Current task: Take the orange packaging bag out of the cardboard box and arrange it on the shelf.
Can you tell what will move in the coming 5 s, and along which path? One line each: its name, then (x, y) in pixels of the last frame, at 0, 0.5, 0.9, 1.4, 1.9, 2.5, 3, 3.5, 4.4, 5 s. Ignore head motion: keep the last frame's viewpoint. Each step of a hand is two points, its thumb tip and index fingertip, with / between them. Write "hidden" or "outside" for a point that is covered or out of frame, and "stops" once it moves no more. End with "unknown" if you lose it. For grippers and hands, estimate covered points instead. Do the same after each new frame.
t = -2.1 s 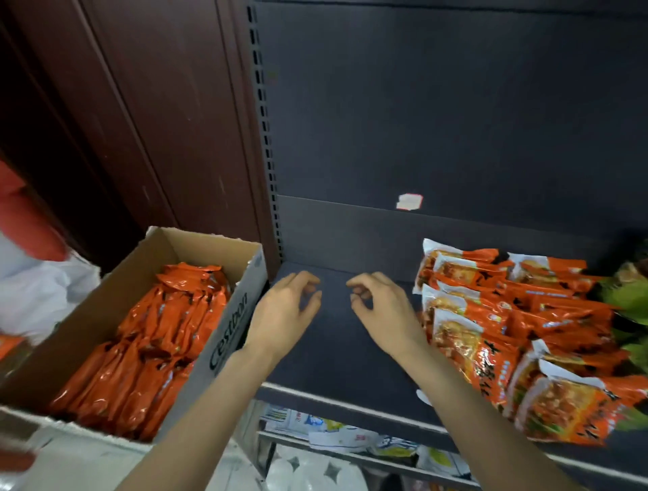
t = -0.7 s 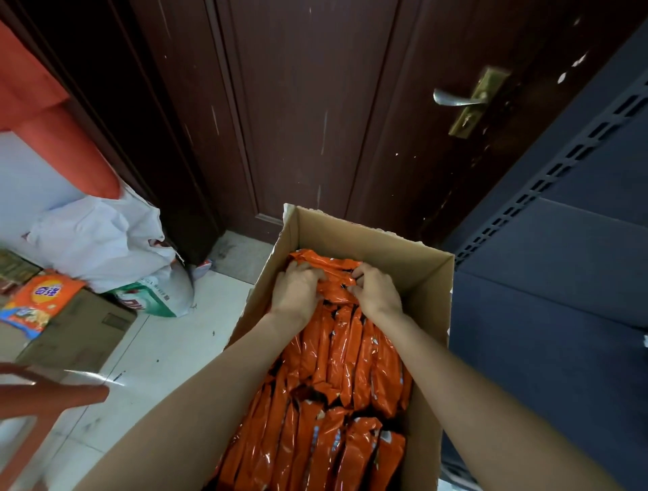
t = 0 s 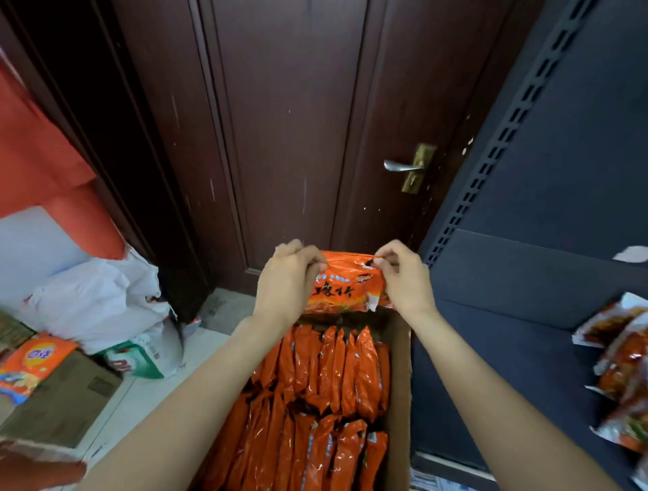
orange snack packets: (342, 283) (515, 331) outside outside outside outside outside outside outside outside
left hand: (324, 260)/(323, 261) (498, 288)/(499, 288) outside outside outside outside outside outside (452, 431)/(445, 405) (301, 358)/(299, 326)
right hand: (377, 257)/(374, 259) (612, 310)/(608, 312) outside outside outside outside outside outside (541, 447)/(516, 426) (336, 361)/(337, 327)

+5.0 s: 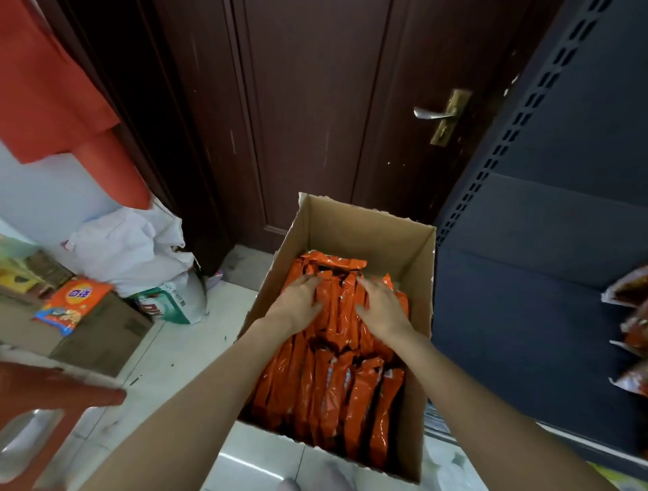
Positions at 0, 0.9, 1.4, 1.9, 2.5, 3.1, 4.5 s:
orange snack packets: (342, 307) (350, 296) (372, 239) (536, 237) (588, 277) (582, 272) (576, 281)
left hand: (322, 297)/(321, 269) (341, 284)/(340, 261) (374, 229)/(382, 191) (564, 213)/(599, 170) (639, 240)/outside (599, 256)/(595, 235) (595, 258)/(596, 254)
right hand: (355, 302)/(357, 272) (358, 254)/(354, 256) (396, 201)/(394, 187) (577, 209)/(579, 183) (636, 281)/(637, 229) (627, 265)/(633, 231) (626, 285)/(625, 248)

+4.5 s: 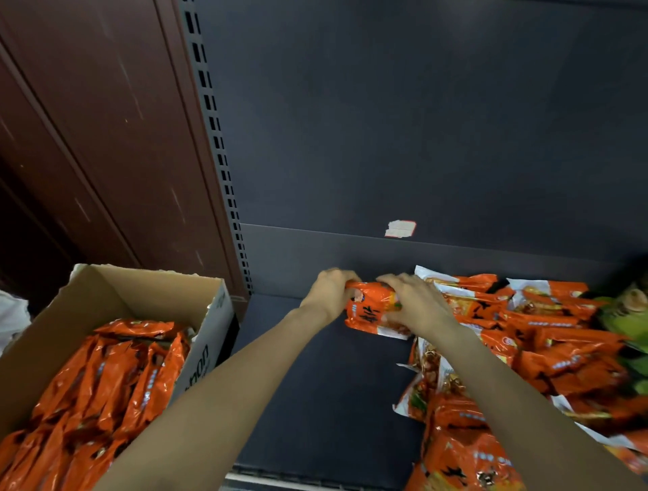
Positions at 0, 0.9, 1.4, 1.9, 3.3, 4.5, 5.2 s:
orange snack packets: (375, 308) (375, 306) (380, 291) stops
orange snack packet: (137, 328) (137, 328) (137, 328) (137, 328) (135, 311) outside (278, 298)
orange snack packet: hidden hidden hidden (152, 387) (152, 387) (71, 380) (352, 338)
left hand: (352, 289)/(360, 284) (348, 275)/(341, 272) (279, 288)/(279, 276) (77, 341)/(87, 327) (109, 306)/(115, 309) outside (258, 265)/(264, 270)
right hand: (379, 311)/(379, 275) (392, 290)/(390, 258) (317, 294)/(314, 277) (142, 328)/(141, 316) (163, 328)/(165, 323) (83, 299)/(83, 311) (388, 299)/(383, 303)

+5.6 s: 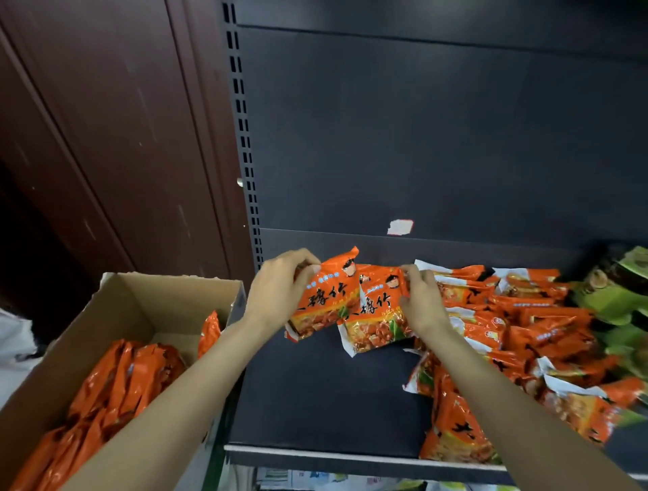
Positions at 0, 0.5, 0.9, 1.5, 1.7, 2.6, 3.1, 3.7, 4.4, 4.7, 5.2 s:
orange snack packet: (326, 296) (377, 324) (371, 339) (357, 342) stops
orange snack packet: (377, 309) (353, 348) (382, 303) stops
orange snack packet: (154, 375) (154, 375) (154, 375) (154, 375) (154, 375) (134, 383) (131, 378) (75, 304) (284, 409) (281, 419) (260, 414)
orange snack packet: (210, 334) (210, 334) (210, 334) (210, 334) (210, 334) (186, 346) (169, 347) (175, 288) (380, 381) (351, 396) (352, 390)
left hand: (316, 263)/(318, 268) (361, 298)/(365, 303) (353, 316)/(354, 303) (211, 322)/(218, 312) (135, 338)/(145, 326) (148, 349)/(153, 330) (143, 335)/(147, 338) (91, 237)/(102, 241) (278, 326)/(282, 332) (276, 338)/(280, 340) (254, 341)/(257, 347)
right hand: (408, 297)/(401, 267) (397, 321)/(401, 294) (390, 323)/(388, 288) (248, 322)/(241, 308) (178, 331)/(175, 316) (196, 348)/(192, 344) (181, 310)/(180, 311) (187, 241)/(184, 238) (405, 341)/(399, 337) (356, 361)/(348, 346) (352, 381)/(344, 340)

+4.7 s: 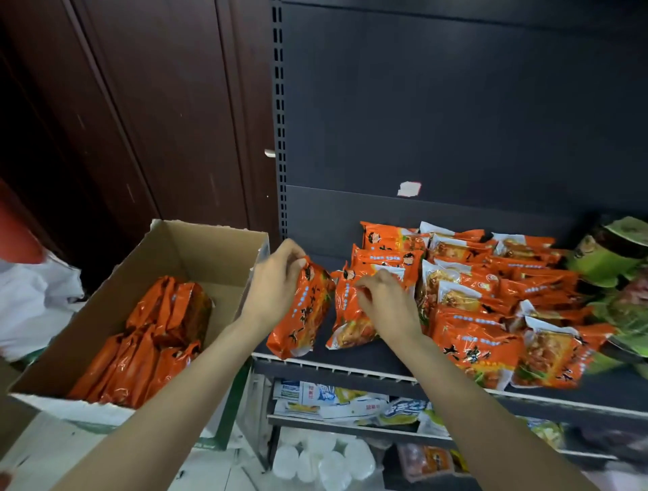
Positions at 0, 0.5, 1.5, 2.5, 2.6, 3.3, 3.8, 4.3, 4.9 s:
orange snack packet: (302, 310) (287, 307) (372, 330) stops
orange snack packet: (356, 319) (357, 322) (337, 315) stops
orange snack packet: (167, 307) (167, 307) (167, 307) (167, 307) (167, 307) (169, 295) (161, 266) (232, 210) (314, 245)
orange snack packet: (189, 314) (189, 314) (189, 314) (189, 314) (189, 314) (197, 310) (206, 272) (282, 216) (347, 225)
left hand: (300, 253)/(303, 256) (283, 255)/(284, 260) (343, 295)/(347, 295) (146, 302)/(152, 288) (149, 315)/(154, 297) (153, 302)/(157, 305) (126, 226)/(130, 230) (189, 150)/(194, 155) (298, 206)/(300, 208)
right hand: (362, 287)/(356, 277) (358, 310)/(353, 279) (393, 313)/(391, 286) (184, 293)/(185, 275) (177, 304)/(184, 285) (186, 305)/(182, 305) (190, 233)/(191, 235) (272, 167)/(271, 169) (356, 183)/(356, 184)

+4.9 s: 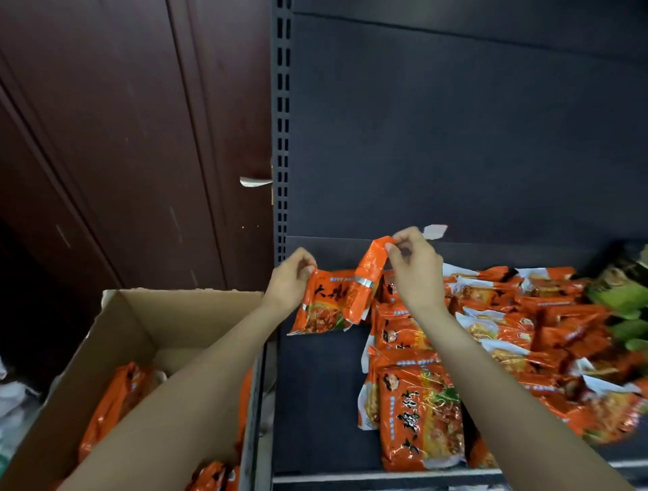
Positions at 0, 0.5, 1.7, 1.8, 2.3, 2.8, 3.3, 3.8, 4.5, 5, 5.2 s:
orange snack packet: (324, 302) (326, 305) (321, 285) stops
orange snack packet: (368, 280) (349, 301) (342, 307) (340, 308) (350, 299) stops
orange snack packets: (122, 403) (122, 403) (122, 403) (122, 403) (122, 403) (122, 403) (115, 406) (126, 408) (185, 374) (243, 370) (244, 365)
left hand: (309, 265)/(313, 269) (308, 283)/(306, 267) (321, 290)/(322, 268) (319, 289)/(320, 268) (244, 307)/(247, 288) (59, 406)/(66, 355) (53, 412)/(66, 368) (55, 409)/(68, 367) (136, 372)/(146, 355) (227, 401)/(236, 395) (230, 375)/(237, 359)
right hand: (390, 241)/(390, 243) (366, 267)/(368, 269) (365, 273)/(374, 259) (359, 275)/(364, 256) (270, 300)/(264, 289) (113, 394)/(121, 368) (99, 414)/(106, 383) (129, 400)/(124, 394) (189, 343)/(186, 345) (253, 339)/(251, 340) (247, 336)/(248, 335)

